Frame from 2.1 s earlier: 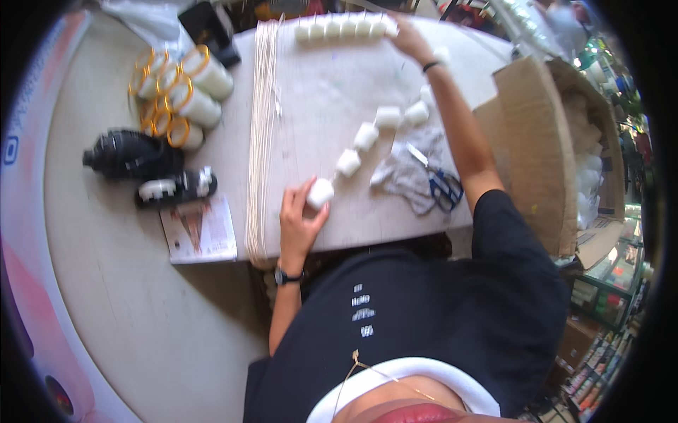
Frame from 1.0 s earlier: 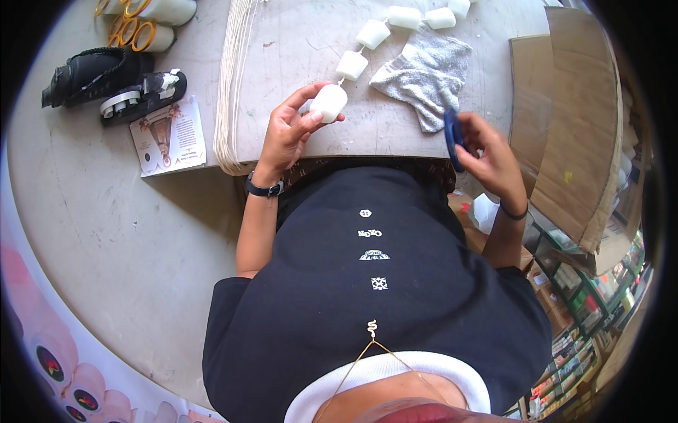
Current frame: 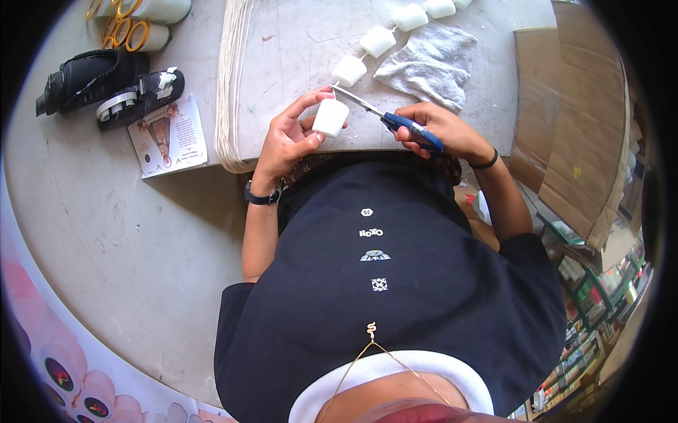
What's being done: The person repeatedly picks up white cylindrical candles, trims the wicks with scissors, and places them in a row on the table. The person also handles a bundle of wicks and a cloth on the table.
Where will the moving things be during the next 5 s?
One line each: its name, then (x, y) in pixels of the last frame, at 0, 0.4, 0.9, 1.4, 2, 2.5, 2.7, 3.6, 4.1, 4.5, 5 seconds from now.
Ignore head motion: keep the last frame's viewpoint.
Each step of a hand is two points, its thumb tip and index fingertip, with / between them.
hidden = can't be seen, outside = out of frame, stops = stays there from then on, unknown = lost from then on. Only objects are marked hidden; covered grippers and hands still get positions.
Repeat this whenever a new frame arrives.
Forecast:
blue-handled scissors: (392, 121) (380, 119) (444, 117) (473, 94) stops
small white candle: (331, 117) (321, 113) (314, 109) (318, 104) (316, 113) (317, 116) (316, 117) (297, 73) outside outside outside
small white candle: (350, 71) (335, 71) (342, 64) stops
string of white candles: (443, 6) (436, 5) outside stops
left hand: (324, 136)/(331, 96) (316, 132)/(322, 93) (316, 128)/(306, 93) (325, 127)/(326, 112) (319, 121)/(315, 107) (316, 122)/(318, 108) (315, 123)/(317, 108) (274, 81)/(274, 56) (287, 93)/(299, 78) (324, 92)/(324, 77) (350, 87)/(343, 48)
right hand: (392, 131)/(401, 141) (379, 130)/(388, 141) (444, 139)/(462, 124) (366, 119)/(366, 87) (319, 115)/(318, 103) (318, 116)/(320, 107) (318, 118)/(321, 109) (302, 89)/(305, 53) outside outside outside

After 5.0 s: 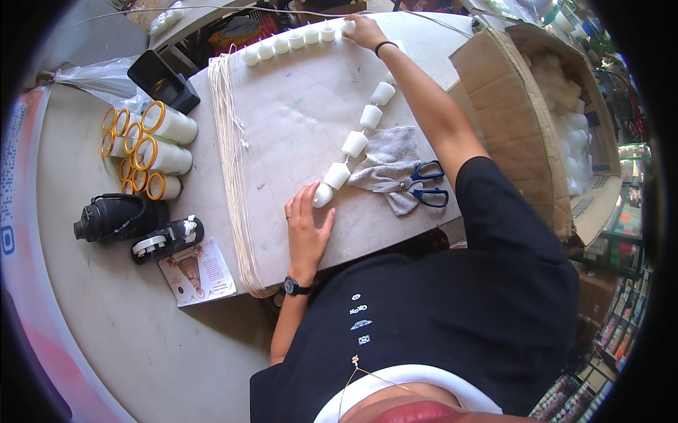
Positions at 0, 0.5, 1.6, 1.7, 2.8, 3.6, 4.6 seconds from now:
blue-handled scissors: (415, 184) (415, 184) (373, 217) (370, 217) (389, 185) (402, 188) (402, 188)
small white candle: (322, 195) (319, 203) (313, 211) (313, 211) (302, 219) (323, 236) (326, 227)
small white candle: (337, 176) (340, 174) (336, 175) (335, 175) (304, 165) stops
small white candle: (355, 144) (359, 144) (355, 144) (354, 144) (339, 140) stops
string of white candles: (381, 96) (385, 98) (374, 112) (373, 112) (383, 90) stops
left hand: (333, 211)/(318, 183) (329, 210)/(314, 195) (304, 217)/(312, 199) (304, 217)/(312, 199) (312, 229)/(295, 209) (329, 241)/(320, 227) (312, 230)/(309, 213)
right hand: (344, 33)/(348, 18) (383, 70)/(390, 58) (374, 214)/(386, 235) (373, 213)/(384, 234) (399, 203)/(402, 189) (331, 234)/(324, 227) (343, 209)/(329, 208)

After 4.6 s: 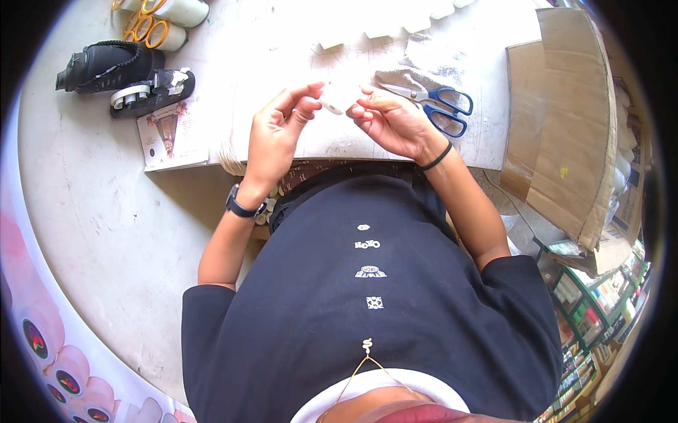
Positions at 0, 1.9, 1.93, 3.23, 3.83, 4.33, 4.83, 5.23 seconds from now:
blue-handled scissors: (430, 103) (430, 103) (430, 103) (431, 109) (440, 121) (407, 115) (400, 96) (398, 95)
small white candle: (336, 99) outside outside outside stops
small white candle: (331, 36) (331, 36) (331, 36) (349, 73) (344, 78) (339, 79) stops
small white candle: (381, 26) (381, 26) (381, 26) (384, 44) (381, 44) (378, 46) (377, 47) (373, 47)
left hand: (317, 101)/(319, 86) (297, 95)/(293, 84) (293, 96)/(289, 86) (348, 91)/(356, 59) (343, 99)/(346, 64) (339, 92)/(343, 59) (336, 96)/(340, 63) (334, 95)/(338, 62)
right hand: (361, 95)/(345, 89) outside outside (428, 135)/(434, 92) (441, 142)/(421, 120) (407, 116)/(389, 119) (400, 96)/(379, 102) (395, 102)/(378, 100)

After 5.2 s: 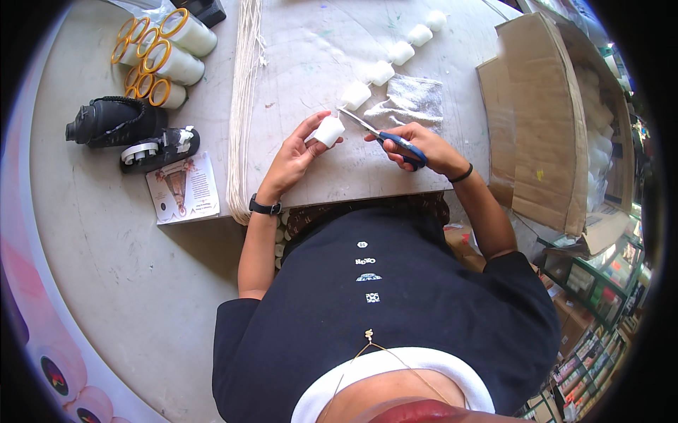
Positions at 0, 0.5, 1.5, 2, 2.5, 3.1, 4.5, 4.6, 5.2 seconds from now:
blue-handled scissors: (383, 137) (432, 136) (437, 132) stops
small white candle: (328, 131) (317, 140) (346, 165) (351, 163) (352, 165) (359, 149) outside outside outside
left hand: (328, 144)/(327, 112) (322, 157)/(316, 125) (343, 167)/(338, 152) (349, 167)/(348, 165) (349, 168)/(350, 164) (342, 143)/(347, 142) (342, 182)/(348, 166) (338, 194)/(347, 178) (325, 177)/(332, 158)
right hand: (382, 144)/(367, 143) (429, 147)/(431, 122) (351, 179)/(341, 156) (351, 169)/(346, 161) (349, 173)/(348, 162) (356, 158)/(353, 144) outside outside outside

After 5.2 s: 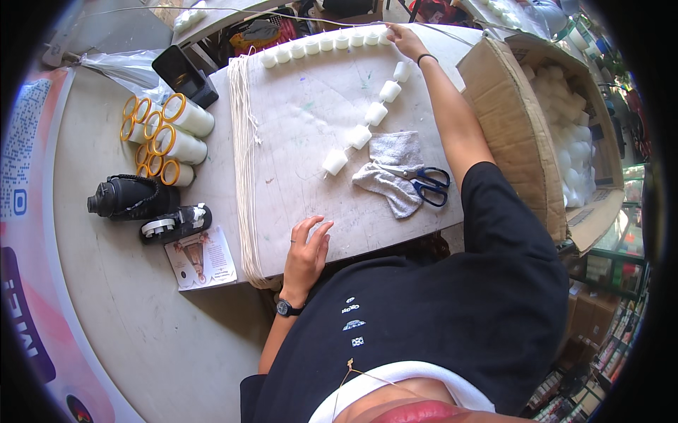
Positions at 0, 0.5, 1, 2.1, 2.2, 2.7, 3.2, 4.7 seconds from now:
blue-handled scissors: (420, 182) (420, 182) (418, 182) (383, 184) (380, 183) (368, 180) (390, 197) (398, 182)
small white candle: (335, 161) (330, 161) (337, 174) (334, 184) (334, 185) (333, 183) (331, 208) (359, 243)
string of white candles: (382, 103) (382, 103) (382, 104) (376, 113) (377, 113) (370, 113) stops
left hand: (326, 239)/(330, 222) (343, 176)/(346, 154) (334, 190)/(349, 163) (318, 191)/(339, 172) (320, 191)/(339, 172) (323, 191)/(336, 170) (327, 216)/(322, 193) (357, 245)/(350, 239)
right hand: (383, 35)/(384, 21) (413, 115)/(417, 113) (430, 180)/(432, 170) (375, 184)/(391, 195) (372, 181)/(388, 192) (369, 186)/(383, 188) (379, 207)/(381, 188) (362, 249)/(355, 235)

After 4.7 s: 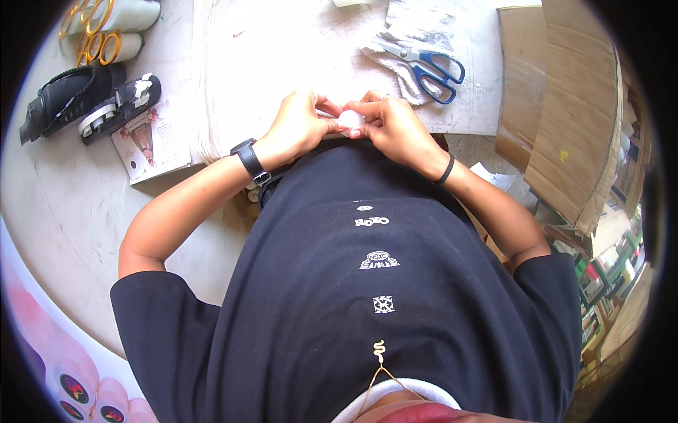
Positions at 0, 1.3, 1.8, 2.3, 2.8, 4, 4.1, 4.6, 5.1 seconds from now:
blue-handled scissors: (420, 66) (420, 66) (420, 66) (420, 66) (420, 66) (465, 61) (458, 63) (468, 66) (488, 74)
grey-white cloth: (411, 48) (411, 48) (411, 48) (411, 48) (411, 48) (393, 62) (353, 84) (366, 73) (434, 53)
small white candle: (351, 123) (394, 35) outside outside outside hidden hidden hidden hidden
left hand: (347, 124)/(338, 114) (347, 82)/(362, 44) (313, 68)/(298, 26) (274, 92)/(261, 67) (286, 85)/(274, 56) (315, 86)/(333, 79) (274, 124)/(285, 114) (357, 95)/(371, 63) (459, 64)/(458, 29)
right hand: (352, 131)/(346, 111) (421, 41)/(372, 21) outside unknown

